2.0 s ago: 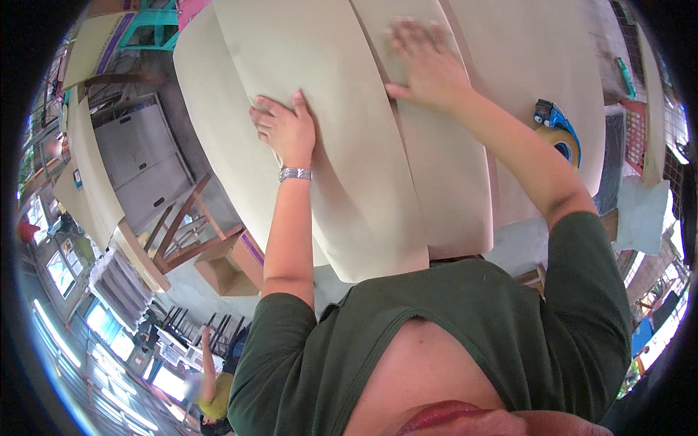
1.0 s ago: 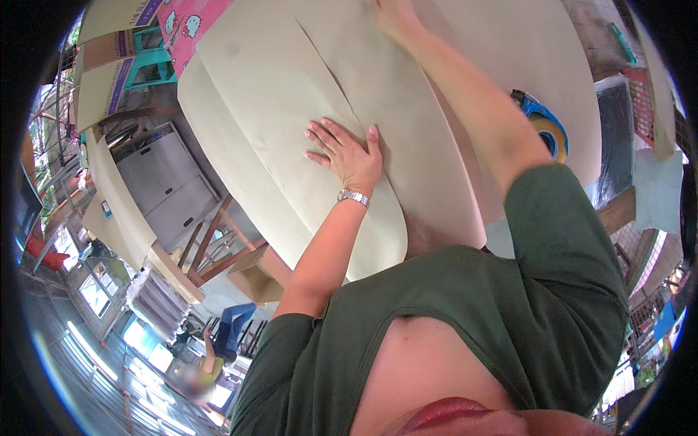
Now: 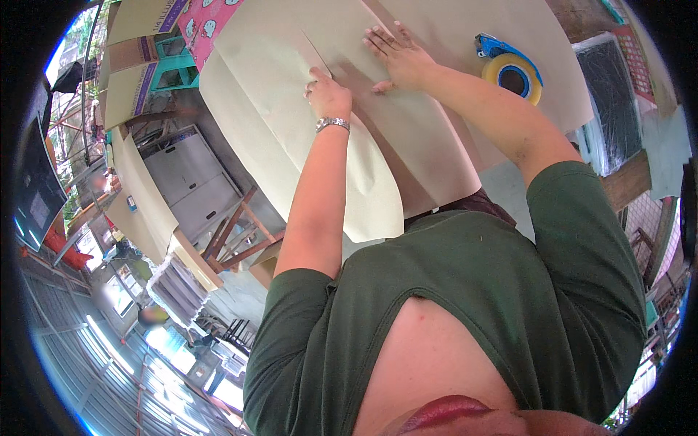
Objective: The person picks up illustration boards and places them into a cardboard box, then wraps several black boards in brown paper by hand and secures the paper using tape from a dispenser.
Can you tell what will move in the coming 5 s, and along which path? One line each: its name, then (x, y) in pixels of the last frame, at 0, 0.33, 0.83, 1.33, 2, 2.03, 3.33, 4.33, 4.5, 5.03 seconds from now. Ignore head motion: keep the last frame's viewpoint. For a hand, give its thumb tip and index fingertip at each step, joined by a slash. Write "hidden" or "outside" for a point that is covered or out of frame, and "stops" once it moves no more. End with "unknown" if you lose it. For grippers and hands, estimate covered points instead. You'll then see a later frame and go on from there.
brown paper-wrapped bundle of boards: (336, 71) (335, 64) (328, 67) (342, 81) (321, 94) stops
blue tape dispenser with clear tape roll: (510, 71) (510, 71) (510, 71) (515, 72) (299, 47) (298, 45) (414, 171) (299, 59) (362, 154) (515, 103)
left hand: (335, 90)/(315, 76) (321, 71)/(318, 78) (328, 72)/(327, 82) (340, 66)/(331, 47) (338, 69)/(308, 28) (338, 69)/(306, 27) (340, 67)/(308, 27) (321, 94)/(299, 78) (324, 89)/(301, 73) (336, 174)/(312, 168)
right hand: (376, 87)/(367, 39) (375, 87)/(363, 41) (341, 78)/(320, 46) (528, 84)/(543, 67) (295, 3)/outside (286, 5)/outside (405, 151)/(420, 155) (320, 62)/(300, 37) (396, 159)/(374, 141) (491, 109)/(498, 96)

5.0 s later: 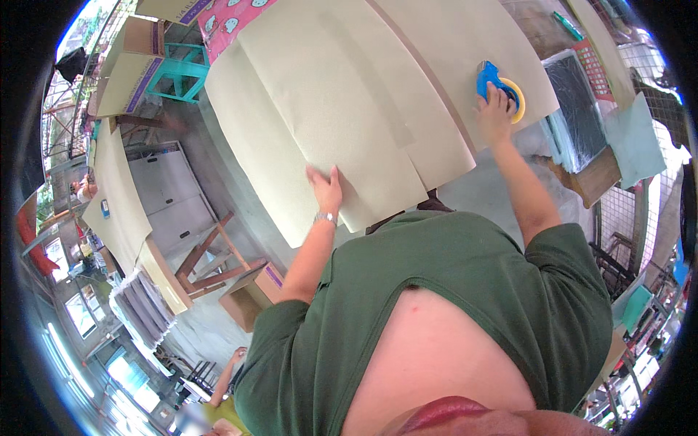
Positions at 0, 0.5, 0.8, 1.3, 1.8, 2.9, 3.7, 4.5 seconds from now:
brown paper-wrapped bundle of boards: (344, 71) (341, 71) (346, 91) (352, 85) (344, 92) (348, 103) (347, 96) (354, 101)
left hand: (335, 168)/(310, 164) (306, 152)/(312, 155) (327, 192)/(311, 184) (323, 172)/(346, 158) (371, 191)/(370, 178) (346, 202)/(332, 181) (393, 235)/(389, 215) (367, 181)/(373, 180)
right hand: (478, 107)/(484, 96) (419, 109)/(437, 88) (459, 156)/(455, 117) (398, 170)/(406, 140) (393, 219)/(381, 189) (454, 147)/(438, 132) (433, 211)/(420, 203) (413, 156)/(410, 164)

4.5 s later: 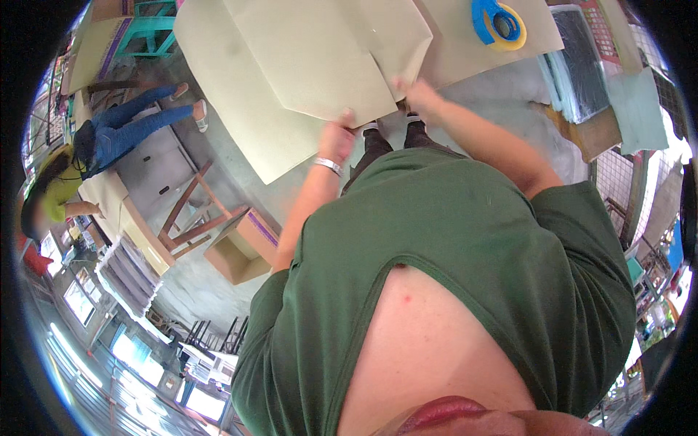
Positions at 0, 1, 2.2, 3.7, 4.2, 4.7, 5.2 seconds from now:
brown paper-wrapped bundle of boards: (325, 24) (323, 26) (322, 15) (310, 6) (313, 10) (319, 1) (310, 2)
blue tape dispenser with clear tape roll: (498, 24) (498, 24) (498, 24) (498, 24) (498, 24) (490, 13) (287, 68)
left hand: (343, 108)/(350, 107) (333, 95)/(316, 64) (341, 82)/(346, 54) (322, 67)/(315, 76) (307, 88)/(273, 97) (314, 78)/(286, 91) (313, 78)/(283, 90)
right hand: (394, 78)/(392, 89) (363, 76)/(343, 56) (404, 73)/(434, 56) (457, 3)/outside (345, 66)/(321, 55) (476, 13)/outside (299, 72)/(280, 72)

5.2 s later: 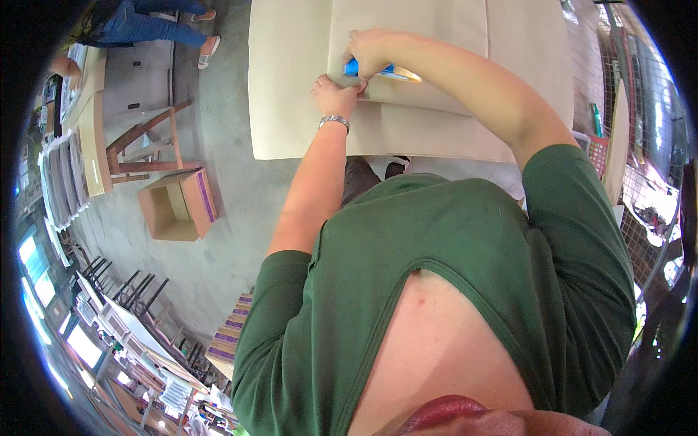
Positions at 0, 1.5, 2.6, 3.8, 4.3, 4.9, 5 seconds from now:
brown paper-wrapped bundle of boards: (409, 22) (397, 19) (388, 42) (397, 29) (410, 16) (396, 21) (396, 21)
blue tape dispenser with clear tape roll: (376, 70) (539, 123) stops
left hand: (362, 86)/(327, 78) (404, 86)/(409, 61) outside (311, 69)/(320, 67) (331, 57)/(350, 60) (327, 96)/(332, 77) (317, 92)/(322, 70)
right hand: (370, 78)/(347, 64) (401, 89)/(403, 67) (446, 104)/(438, 110) (438, 139)/(464, 108) (388, 97)/(413, 77) (450, 116)/(448, 106) (456, 117)/(455, 106)

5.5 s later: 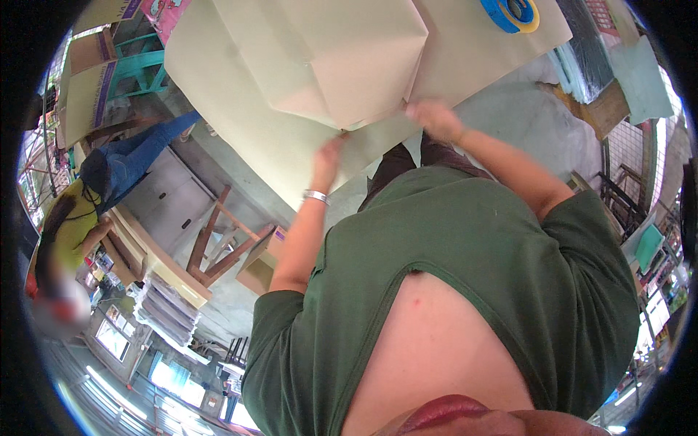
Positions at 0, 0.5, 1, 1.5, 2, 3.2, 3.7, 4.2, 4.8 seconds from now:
brown paper-wrapped bundle of boards: (311, 27) (311, 42) (322, 45) (326, 40) (327, 38) (329, 29) (325, 29) (308, 21) (323, 29)
left hand: (338, 141)/(340, 133) (286, 98)/(293, 97) (282, 120)/(276, 115) (317, 107)/(296, 84) (329, 103)/(306, 71) (319, 88)/(323, 75) (316, 81)/(315, 83) (308, 80)/(306, 84) (307, 71)/(254, 84)
right hand: (412, 114)/(407, 100) (398, 28)/(397, 37) (388, 65)/(393, 60) (394, 76)/(367, 42) (361, 84)/(331, 55) (364, 45)/(364, 50) (293, 112)/(292, 113) outside (352, 78)/(323, 68)

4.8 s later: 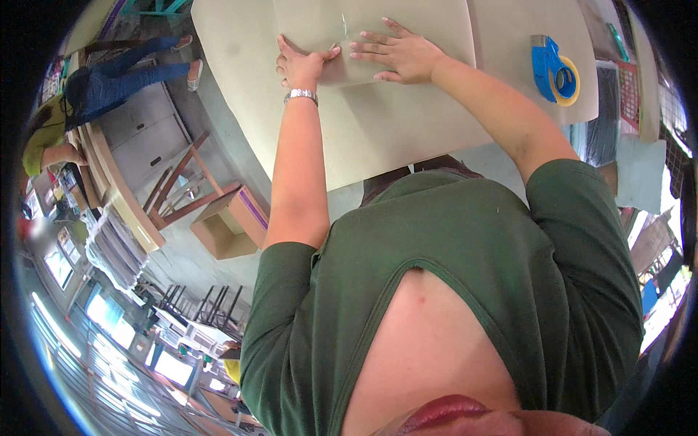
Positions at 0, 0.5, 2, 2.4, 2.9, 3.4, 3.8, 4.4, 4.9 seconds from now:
brown paper-wrapped bundle of boards: (371, 16) (368, 0) (384, 0) outside outside outside outside (361, 23) (280, 73)
blue tape dispenser with clear tape roll: (555, 73) (555, 73) (352, 38) (465, 32) (500, 47) (523, 59) stops
left hand: (337, 52)/(277, 44) (327, 69)/(287, 74) (340, 64)/(296, 67) (336, 64)/(294, 70) (335, 64)/(291, 52) (362, 48)/(331, 27) (297, 50)/(280, 61) (357, 120)/(370, 120) (186, 84)/(199, 72)
right hand: (379, 77)/(355, 57) (370, 66)/(352, 39) (325, 53)/(311, 41) (448, 43)/(425, 32) (491, 28)/(490, 20) (410, 63)/(413, 32) (443, 29)/(476, 22) (439, 167)/(475, 22) (285, 89)/(298, 51)

